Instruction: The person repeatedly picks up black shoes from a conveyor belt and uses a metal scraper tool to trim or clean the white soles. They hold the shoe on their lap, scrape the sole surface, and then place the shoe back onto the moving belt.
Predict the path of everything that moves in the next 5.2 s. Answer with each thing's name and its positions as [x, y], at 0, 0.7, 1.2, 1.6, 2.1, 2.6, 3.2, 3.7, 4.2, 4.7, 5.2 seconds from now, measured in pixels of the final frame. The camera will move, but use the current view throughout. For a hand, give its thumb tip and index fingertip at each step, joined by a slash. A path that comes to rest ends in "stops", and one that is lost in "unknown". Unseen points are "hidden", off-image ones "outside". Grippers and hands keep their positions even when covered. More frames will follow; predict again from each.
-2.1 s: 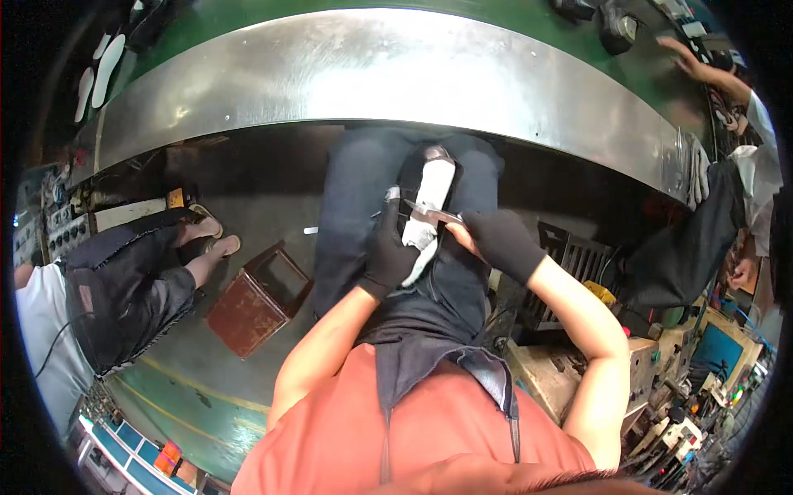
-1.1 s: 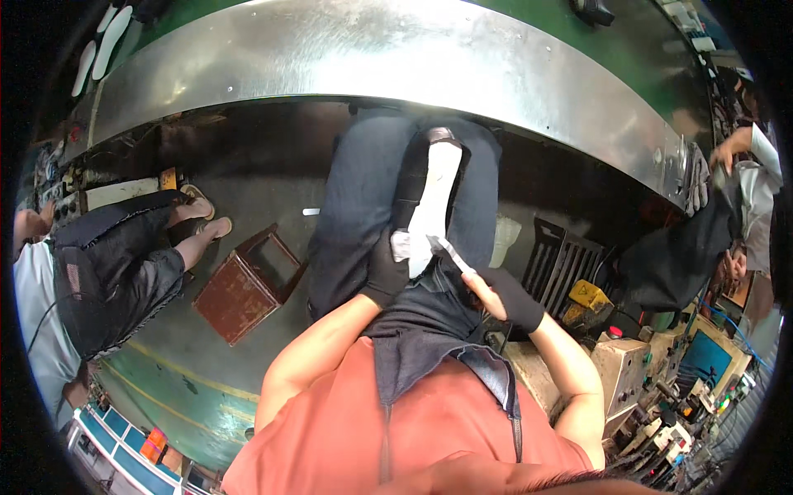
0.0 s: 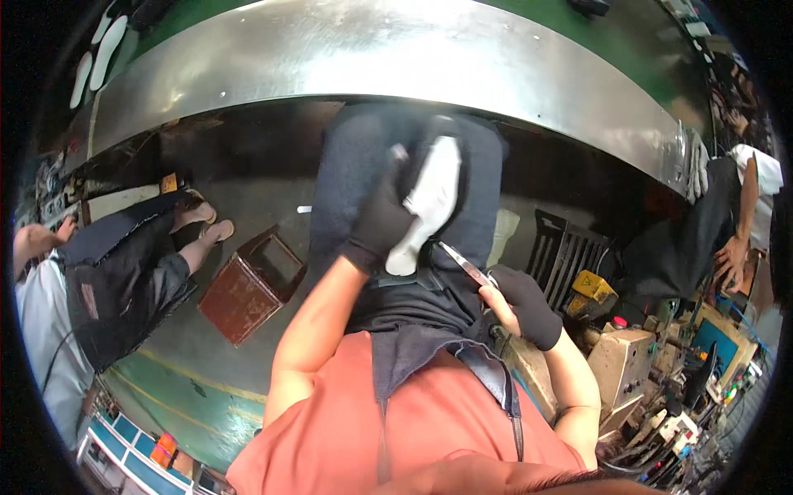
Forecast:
metal plier-like scraper tool: [463, 264] [436, 232] [414, 261] [436, 245] [453, 206] [427, 219] [449, 222] [476, 242] [463, 235] [459, 238] [444, 247]
black shoe with white sole: [428, 202] [427, 192] [421, 190] [429, 190] [433, 191] [432, 194] [434, 197] [430, 194] outside stops
left hand: [430, 195]/[402, 150] [401, 208]/[390, 184] [397, 212]/[398, 182] [402, 199]/[409, 195] [420, 180]/[417, 162] [413, 178]/[424, 161] [446, 192]/[427, 160] [447, 203]/[413, 136] [487, 196]/[500, 177] outside outside
right hand: [482, 295]/[490, 295] [457, 249]/[477, 247] [426, 291]/[442, 278] [452, 267]/[461, 265] [470, 225]/[484, 224] [441, 263]/[459, 250] [476, 264]/[480, 266] [469, 267]/[460, 284] [464, 257]/[453, 276] [463, 261]/[458, 280] [444, 271]/[438, 288]

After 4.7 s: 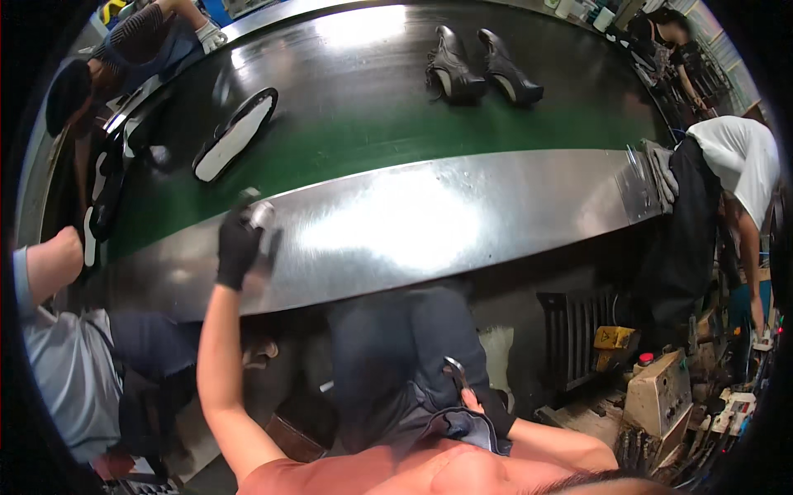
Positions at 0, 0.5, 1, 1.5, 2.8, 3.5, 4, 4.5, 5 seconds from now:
metal plier-like scraper tool: [456, 374] [449, 380] [455, 364] [442, 374] [429, 348] [443, 439] [455, 441] [424, 337] [421, 344]
black shoe with white sole: [235, 135] [245, 132] [308, 268] [401, 362] [405, 373] [409, 403] [416, 406] [406, 368] [412, 356]
left hand: [268, 209]/[258, 193] [259, 158]/[224, 156] [245, 279]/[240, 250] [384, 301]/[410, 311] [389, 303]/[421, 311] [371, 396]/[381, 359] [377, 390]/[399, 359] [396, 362]/[378, 336] [420, 364]/[386, 341]
right hand: [464, 393]/[467, 406] [454, 401]/[454, 413] [464, 385]/[460, 401] [459, 399]/[450, 411] [445, 363]/[445, 366] [439, 437]/[436, 424] [452, 438]/[438, 425] [440, 343]/[435, 363] [437, 353]/[455, 343]

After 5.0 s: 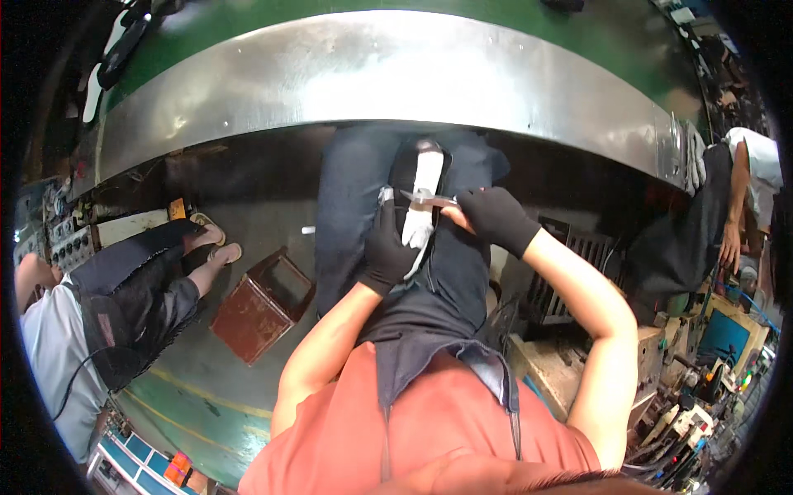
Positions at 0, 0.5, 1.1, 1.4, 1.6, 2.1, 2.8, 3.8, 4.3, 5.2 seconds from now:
metal plier-like scraper tool: [432, 202] [405, 212] [432, 280] [441, 263] [466, 305] [462, 262] [440, 231] [444, 225] [421, 244] [478, 250]
black shoe with white sole: [421, 210] [414, 217] [424, 211] [425, 223] [365, 253] [436, 213] [424, 193] [430, 203] [429, 204] [434, 157]
left hand: [425, 226]/[393, 192] [413, 205]/[385, 170] [412, 248]/[402, 234] [415, 288]/[397, 243] [328, 280]/[309, 225] [421, 255]/[396, 212] [413, 218]/[394, 189] [403, 184]/[412, 181] [433, 229]/[409, 177] [465, 183]/[421, 103]
right hand: [449, 214]/[469, 210] [440, 238]/[462, 222] [451, 299]/[461, 299] [461, 281]/[470, 279] [481, 322]/[494, 316] [478, 283]/[482, 285] [466, 239]/[487, 229] [464, 247]/[481, 238] [446, 255]/[463, 240] [477, 269]/[459, 289]

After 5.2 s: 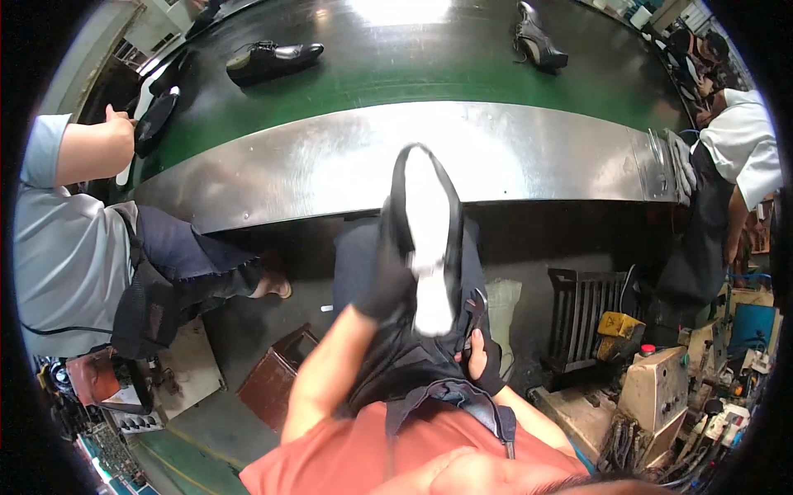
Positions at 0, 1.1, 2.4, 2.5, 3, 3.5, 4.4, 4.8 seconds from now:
metal plier-like scraper tool: [478, 312] [458, 311] [455, 302] [456, 301] [423, 256] [471, 253] hidden hidden
black shoe with white sole: [425, 235] [488, 28] [488, 28] [488, 28] [488, 28] [488, 28] hidden hidden
black shoe with white sole: [273, 62] [278, 68] [270, 115] [292, 156] [384, 279] [415, 279] [410, 330] [411, 323]
left hand: [446, 256]/[403, 192] [334, 63]/[325, 58] [285, 151]/[304, 133] [277, 177]/[298, 164] [388, 319]/[389, 294] [428, 250]/[430, 218] [390, 346]/[399, 297] [391, 290]/[403, 271]
right hand: [479, 329]/[466, 349] [500, 307]/[492, 329] [465, 321]/[457, 344] [468, 317]/[459, 342] [442, 284]/[437, 285] [475, 285]/[458, 297] [432, 374]/[423, 363] [437, 364]/[437, 354]

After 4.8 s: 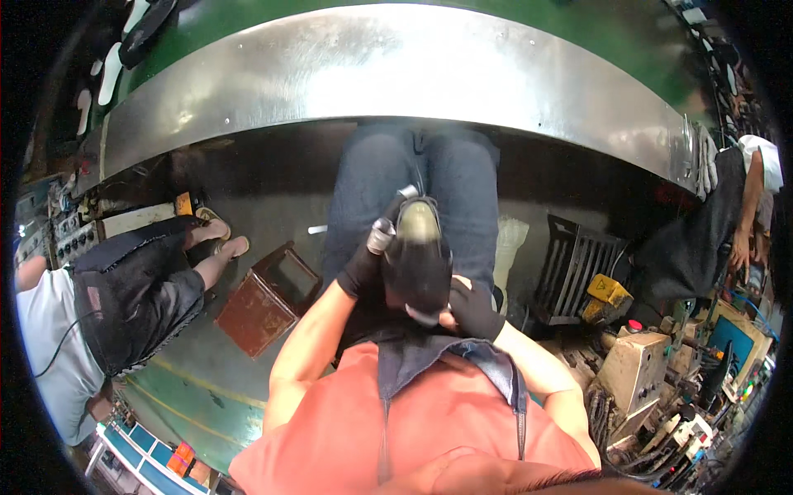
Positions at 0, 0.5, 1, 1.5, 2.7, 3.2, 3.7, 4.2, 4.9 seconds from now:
metal plier-like scraper tool: hidden [461, 189] [444, 204] [417, 253] [457, 301] [450, 272] [448, 248] [439, 258] [466, 226]
black shoe with white sole: [418, 257] [427, 220] [427, 209] [424, 215] [427, 230] [454, 227] [443, 207] [430, 211] [443, 210]
left hand: [394, 213]/[409, 192] [423, 235]/[392, 194] [421, 210]/[409, 185] [435, 215]/[400, 170] [440, 228]/[407, 177] [436, 280]/[411, 239] [429, 230]/[398, 194] [388, 189]/[424, 188] [429, 209]/[410, 177]
right hand: [436, 305]/[438, 293] [480, 208]/[471, 232] [465, 219]/[483, 207] [440, 274]/[451, 247] [472, 324]/[482, 323] [466, 290]/[484, 289] [478, 256]/[496, 253] [459, 279]/[472, 277] [494, 250]/[507, 241]

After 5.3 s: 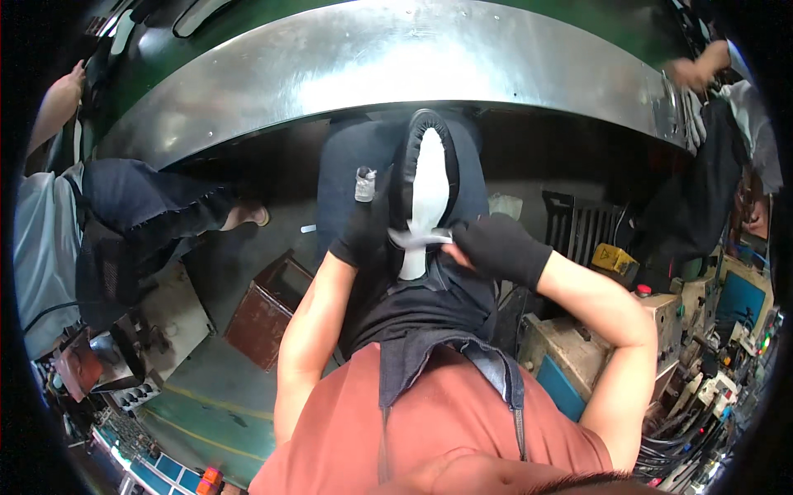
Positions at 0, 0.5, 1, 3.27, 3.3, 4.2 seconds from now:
metal plier-like scraper tool: [421, 239] [468, 229] [479, 235] [475, 224] [476, 224] [429, 188]
black shoe with white sole: [425, 196] [428, 193] [426, 196] outside stops
black shoe with white sole: [201, 15] [201, 15] [201, 15] [328, 174] [364, 185] [422, 196]
left hand: [373, 177]/[410, 170] [424, 174]/[411, 169] [434, 216]/[402, 161] [343, 176]/[329, 131] [380, 192]/[370, 147] [412, 132]/[434, 141]
right hand: [450, 259]/[470, 247] [493, 258]/[502, 262] [477, 260]/[472, 278] [485, 241]/[467, 263] [485, 242]/[467, 264] [429, 216]/[423, 228]

